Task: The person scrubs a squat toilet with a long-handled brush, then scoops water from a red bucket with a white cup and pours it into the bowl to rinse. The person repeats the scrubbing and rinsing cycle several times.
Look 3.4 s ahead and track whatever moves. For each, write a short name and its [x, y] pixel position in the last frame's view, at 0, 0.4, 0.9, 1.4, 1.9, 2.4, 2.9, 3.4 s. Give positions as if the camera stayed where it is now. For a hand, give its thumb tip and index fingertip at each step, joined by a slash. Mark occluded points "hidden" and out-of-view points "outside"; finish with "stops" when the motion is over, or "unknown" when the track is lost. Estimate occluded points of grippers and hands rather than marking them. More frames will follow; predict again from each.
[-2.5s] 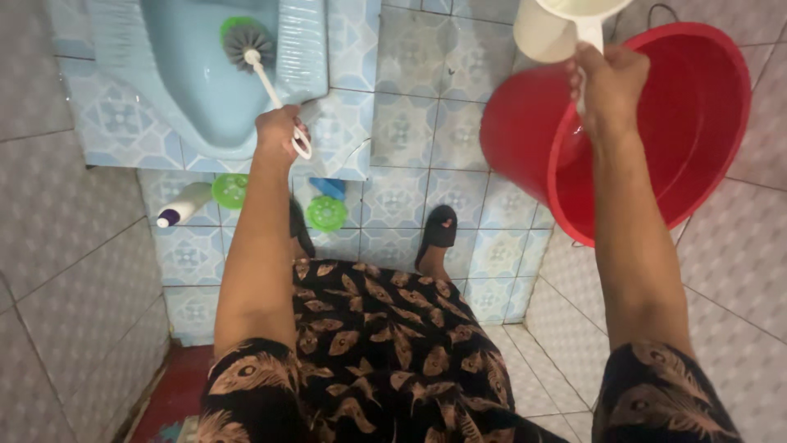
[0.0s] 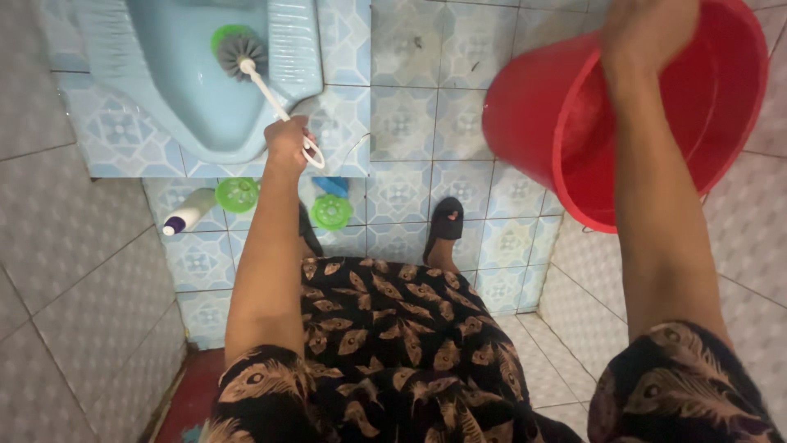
white toilet brush with gray and green bristles: [263, 89] [257, 88] [249, 82] [258, 90] [248, 80] [233, 55] [251, 49] [245, 63]
white plastic cup with handle: hidden [631, 131] [588, 131] [654, 141] [479, 102] [220, 65] [153, 55] [151, 11]
left hand: [304, 119]/[302, 122] [302, 118]/[298, 124] [287, 107]/[294, 118] [286, 115]/[287, 120] [273, 87]/[273, 91] [261, 52]/[264, 49] [239, 26]/[241, 24] [258, 57]/[260, 68]
right hand: outside [614, 164]/[626, 167] [562, 155]/[569, 157] [638, 194]/[632, 207] [504, 186]/[506, 185] [327, 133]/[347, 124] [281, 68]/[304, 61] [271, 97]/[251, 68]

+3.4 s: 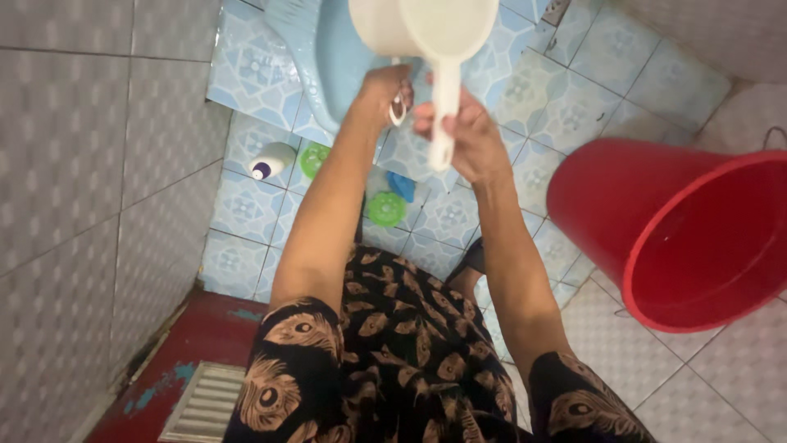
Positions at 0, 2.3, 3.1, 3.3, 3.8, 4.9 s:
white toilet brush with gray and green bristles: [396, 64] [407, 21] [401, 34] [398, 38] [399, 31] outside
white plastic cup with handle: [430, 22] hidden [727, 224] [679, 216] [639, 223] hidden
left hand: [410, 64]/[406, 74] [423, 18]/[416, 19] [424, 52]/[421, 73] [421, 53]/[422, 73] [434, 55]/[437, 67] [440, 191]/[432, 165]
right hand: [444, 118]/[434, 84] outside [695, 234]/[697, 255] [678, 223]/[686, 234] [487, 83]/[486, 80] outside

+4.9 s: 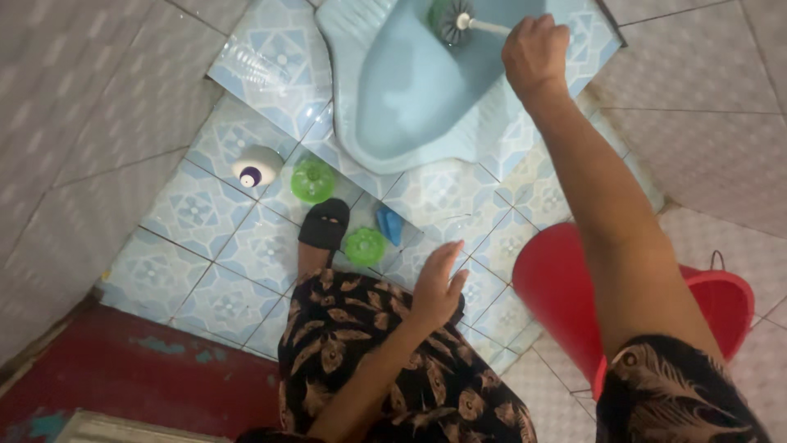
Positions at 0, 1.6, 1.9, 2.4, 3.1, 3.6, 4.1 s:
white toilet brush with gray and green bristles: [487, 26] [476, 47] [489, 8] [489, 33] [481, 41] [487, 27] [479, 60]
left hand: [467, 269]/[462, 240] [483, 303]/[478, 280] [485, 306]/[482, 284] [483, 304]/[478, 282] [488, 309]/[482, 288] [488, 304]/[481, 282] [491, 307]/[486, 287]
right hand: [528, 56]/[531, 49] [499, 92]/[488, 101] [514, 46]/[498, 56] [524, 56]/[527, 51] [520, 84]/[526, 69] [533, 49]/[538, 46] [519, 84]/[510, 94]

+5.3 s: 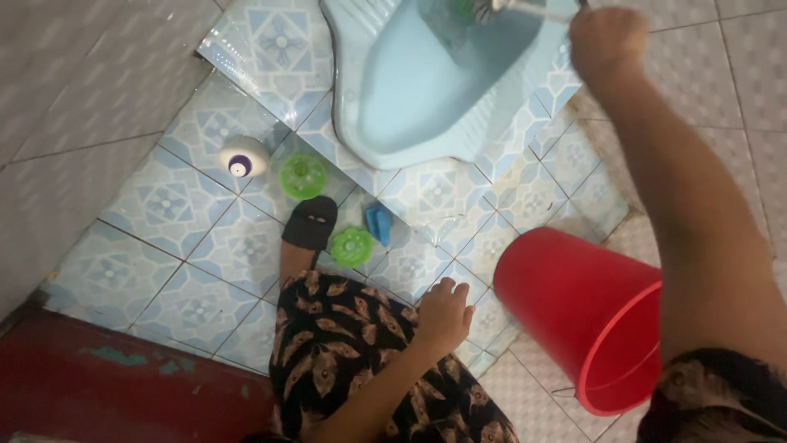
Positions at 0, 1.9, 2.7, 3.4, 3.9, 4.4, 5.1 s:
white toilet brush with gray and green bristles: [521, 7] [468, 6] [480, 13] [493, 47] [472, 59] [485, 19] [483, 27]
right hand: [588, 33]/[593, 33] [534, 12]/[529, 13] [530, 25]/[544, 16] [548, 80]/[550, 76] [491, 100]/[484, 110] [525, 45]/[535, 60] [534, 15]/[538, 16]

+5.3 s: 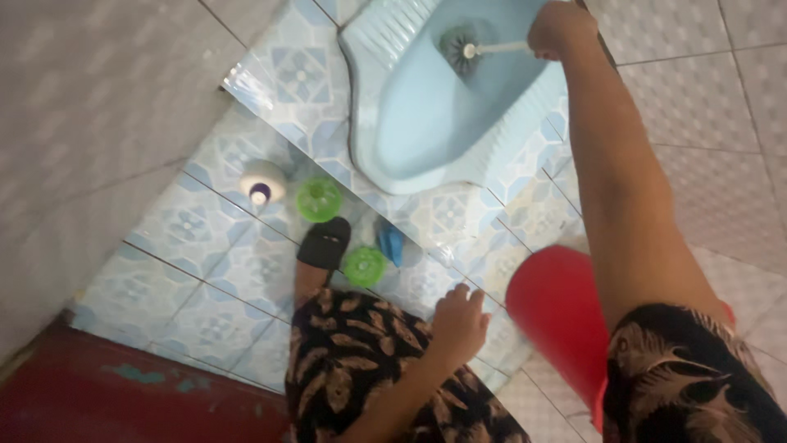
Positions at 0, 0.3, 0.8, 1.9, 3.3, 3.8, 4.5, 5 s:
white toilet brush with gray and green bristles: [493, 48] [503, 48] [496, 46] [489, 49] hidden hidden [516, 45] [506, 35]
right hand: [545, 53]/[551, 55] [555, 47]/[558, 42] [547, 46]/[549, 48] [537, 63]/[539, 66] unknown

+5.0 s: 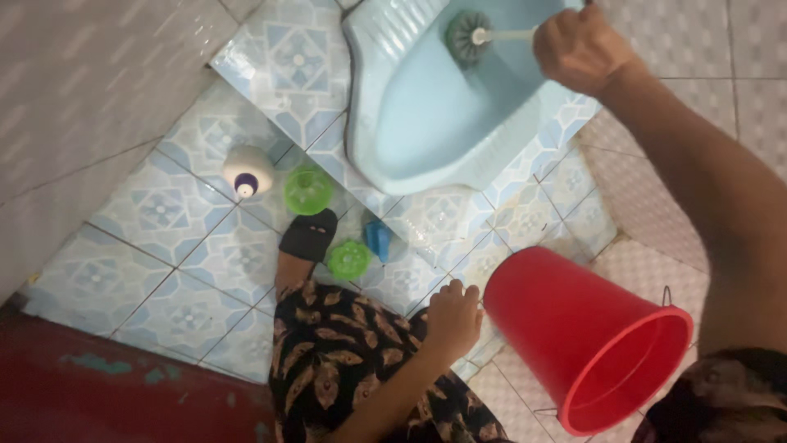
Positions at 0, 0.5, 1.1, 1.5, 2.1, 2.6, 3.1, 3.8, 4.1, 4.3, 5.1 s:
white toilet brush with gray and green bristles: [502, 34] [505, 38] [482, 52] [501, 37] [470, 63] [477, 35] [493, 76] [513, 54] [499, 55] [493, 86] [527, 54]
left hand: [483, 314]/[474, 301] [486, 315]/[477, 299] [485, 316]/[477, 302] [486, 323]/[476, 307] [487, 327]/[479, 310] [487, 327]/[478, 310] [486, 327]/[479, 308] [482, 334]/[472, 317] stops
right hand: [558, 47]/[562, 41] [572, 51]/[574, 56] [511, 77]/[513, 78] [552, 27]/[555, 25] [494, 111]/[489, 124] [502, 49]/[503, 51] [516, 120]/[507, 124] [555, 78]/[561, 66] [531, 93]/[535, 91] [524, 110]/[521, 118] [589, 80]/[594, 71]

